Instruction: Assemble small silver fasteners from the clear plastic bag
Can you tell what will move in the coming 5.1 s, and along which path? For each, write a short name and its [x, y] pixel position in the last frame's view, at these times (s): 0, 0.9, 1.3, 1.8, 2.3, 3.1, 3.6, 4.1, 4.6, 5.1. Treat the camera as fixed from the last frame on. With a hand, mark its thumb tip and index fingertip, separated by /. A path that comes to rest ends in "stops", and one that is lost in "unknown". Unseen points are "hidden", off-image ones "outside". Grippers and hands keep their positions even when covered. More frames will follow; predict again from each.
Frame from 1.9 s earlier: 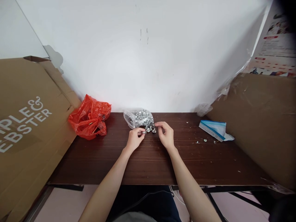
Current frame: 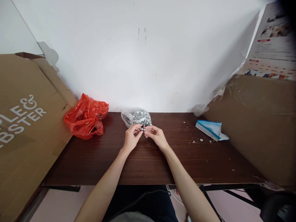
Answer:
left hand: [142, 131]/[143, 126] [145, 132]/[145, 127] [144, 132]/[141, 123] [147, 132]/[146, 134] [144, 133]/[144, 126] [144, 133]/[145, 126] [144, 130]/[144, 130] stops
right hand: [145, 132]/[145, 129] [147, 128]/[147, 139] [148, 125]/[149, 138] [146, 127]/[148, 137] [145, 128]/[145, 129] [147, 128]/[146, 135] [146, 127]/[146, 136] [145, 127]/[144, 135] stops

